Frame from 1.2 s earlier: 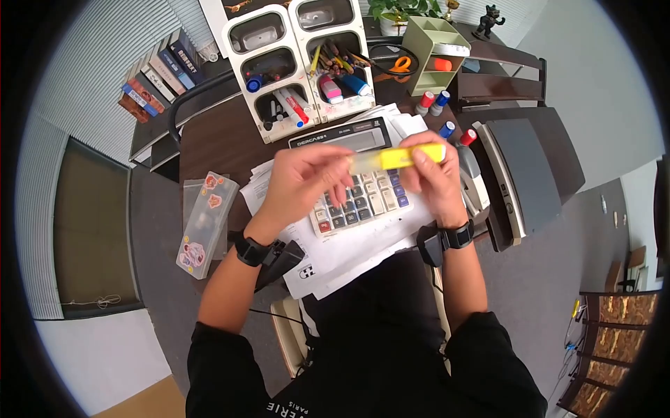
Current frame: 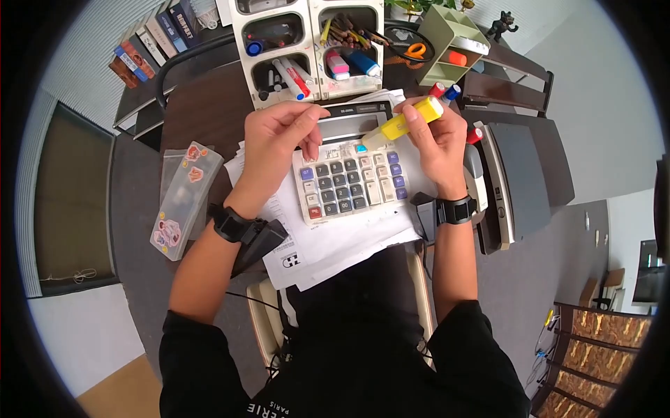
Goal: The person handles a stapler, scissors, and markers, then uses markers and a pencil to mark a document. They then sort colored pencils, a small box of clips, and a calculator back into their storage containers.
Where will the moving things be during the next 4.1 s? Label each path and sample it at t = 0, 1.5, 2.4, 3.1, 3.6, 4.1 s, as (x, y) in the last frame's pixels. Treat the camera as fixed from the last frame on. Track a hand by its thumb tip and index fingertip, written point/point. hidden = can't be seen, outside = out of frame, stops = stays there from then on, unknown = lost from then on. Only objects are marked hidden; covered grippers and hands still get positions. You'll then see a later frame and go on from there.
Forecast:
yellow highlighter with translucent cap: (403, 123) (400, 120) (420, 108) (429, 100) (421, 109) (447, 98)
right hand: (404, 111)/(397, 111) (395, 112)/(392, 111) (439, 92)/(425, 92) (452, 90)/(444, 86) (416, 106)/(421, 105) (454, 98)/(458, 92)

